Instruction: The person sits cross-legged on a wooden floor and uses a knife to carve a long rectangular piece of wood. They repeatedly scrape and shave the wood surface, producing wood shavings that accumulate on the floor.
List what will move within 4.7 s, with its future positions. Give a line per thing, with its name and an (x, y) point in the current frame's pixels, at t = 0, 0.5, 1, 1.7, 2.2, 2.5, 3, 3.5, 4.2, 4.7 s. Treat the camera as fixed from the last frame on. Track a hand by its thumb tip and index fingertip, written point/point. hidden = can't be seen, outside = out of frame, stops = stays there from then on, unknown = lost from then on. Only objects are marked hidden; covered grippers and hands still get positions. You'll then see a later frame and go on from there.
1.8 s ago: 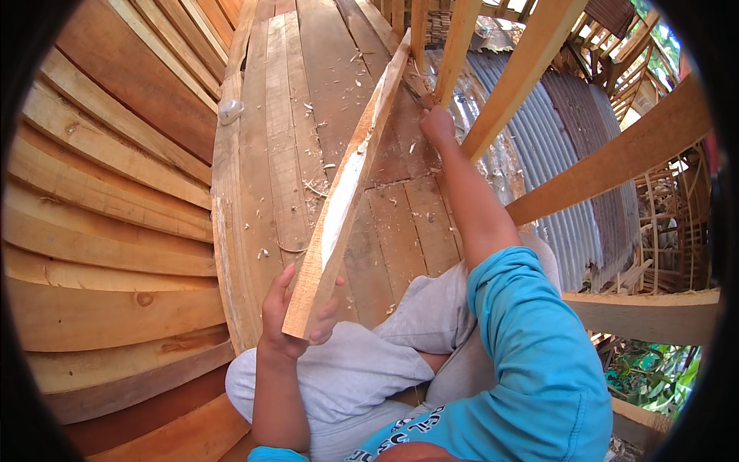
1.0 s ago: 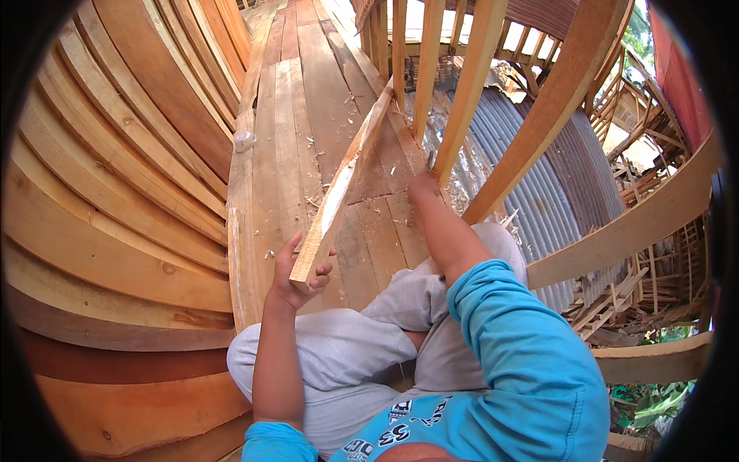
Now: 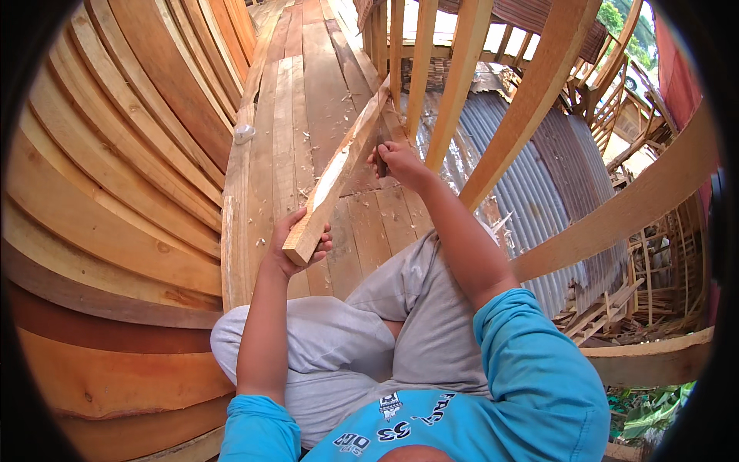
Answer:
long carved wooden stick: (339, 167) (319, 174) (317, 181) (312, 184) (317, 184) (319, 185) (322, 185) (327, 183) (330, 180) (333, 175)
knife with dark handle: (380, 150) (324, 187) (317, 194) (320, 193) (325, 183) (321, 199) (336, 182) (340, 153) (337, 160) hidden
left hand: (305, 204)/(329, 225) (288, 206)/(317, 216) (296, 229)/(319, 232) (290, 233)/(313, 236) (295, 237)/(318, 241) (293, 236)/(317, 247) (293, 238)/(317, 247) (301, 245)/(325, 254) stops
right hand: (378, 142)/(372, 152) (342, 176)/(354, 200) (341, 178)/(356, 196) (339, 178)/(355, 196) (344, 175)/(357, 192) (341, 181)/(357, 198) (361, 154)/(371, 172) (355, 150)/(366, 171) (344, 167)/(367, 178) (343, 160)/(364, 174)

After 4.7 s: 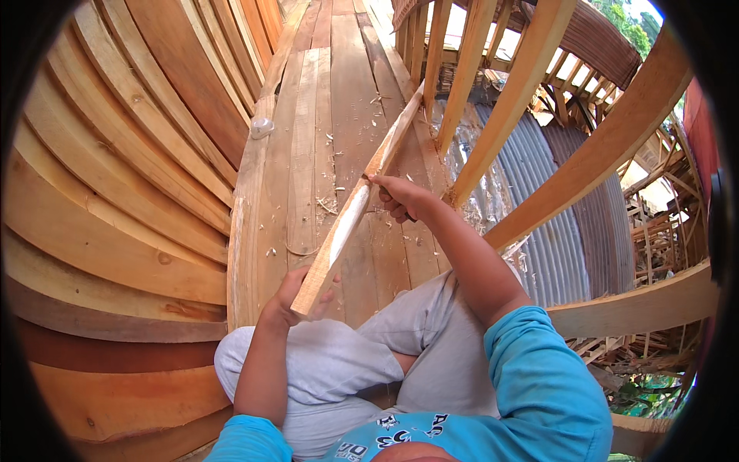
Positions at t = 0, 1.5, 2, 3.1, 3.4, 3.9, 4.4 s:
knife with dark handle: hidden (380, 174) (377, 171) (372, 166) (376, 178) (465, 144) (429, 171)
right hand: (371, 174)/(394, 193) (380, 169)/(399, 189) (383, 168)/(400, 193) (373, 173)/(393, 195) (375, 174)/(393, 195) (466, 163)/(476, 167) (446, 185)/(447, 180)

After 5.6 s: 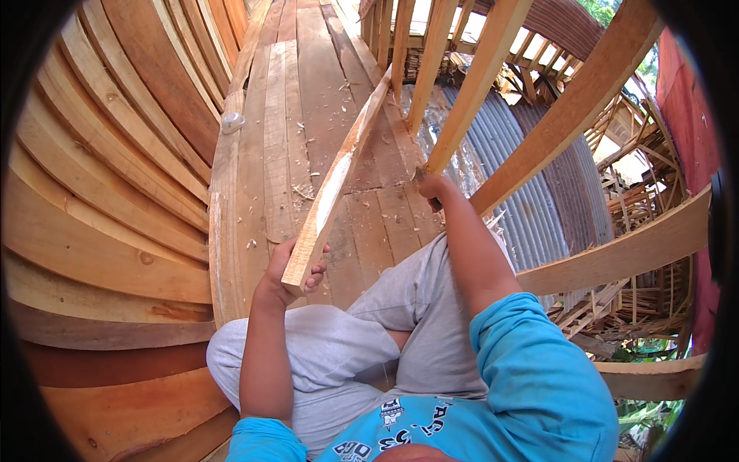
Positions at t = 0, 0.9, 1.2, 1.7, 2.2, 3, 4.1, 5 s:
long carved wooden stick: (338, 173) (345, 170) (343, 170) (341, 176) (327, 196) (326, 204) (325, 210) (328, 201)
knife with dark handle: (423, 179) (419, 177) (407, 155) (398, 135) (340, 168) (348, 158) (359, 146) (330, 173)
left hand: (301, 233)/(326, 250) (306, 234)/(330, 250) (308, 238)/(326, 246) (305, 233)/(332, 251) (308, 231)/(330, 249) (321, 238)/(335, 251) (319, 242)/(335, 248) (310, 251)/(331, 265)
right hand: (428, 191)/(429, 200) (438, 179)/(438, 175) (418, 172)/(420, 165) (401, 157)/(407, 155) (355, 175)/(362, 176) (358, 162)/(381, 180) (368, 150)/(393, 165) (344, 176)/(369, 194)

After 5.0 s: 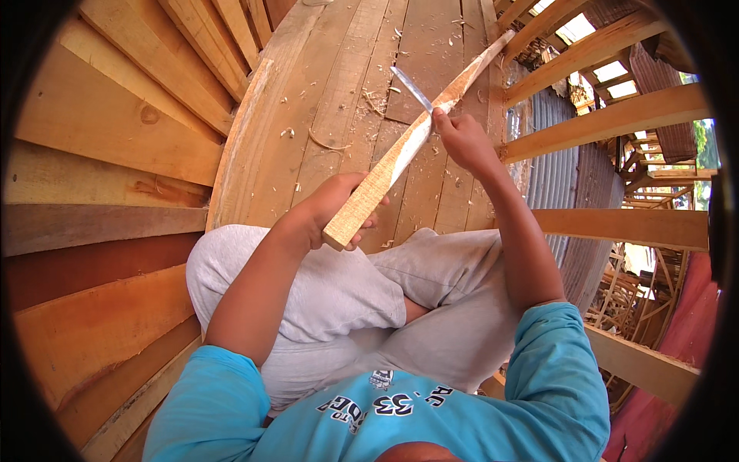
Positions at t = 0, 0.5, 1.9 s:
long carved wooden stick: (418, 132) (431, 123) (440, 107)
knife with dark handle: (420, 98) (444, 94) (441, 90)
left hand: (369, 177)/(384, 204) (367, 171)/(380, 199) (362, 154)/(372, 177)
right hand: (436, 111)/(449, 143) (461, 104)/(468, 128) (451, 99)/(452, 120)

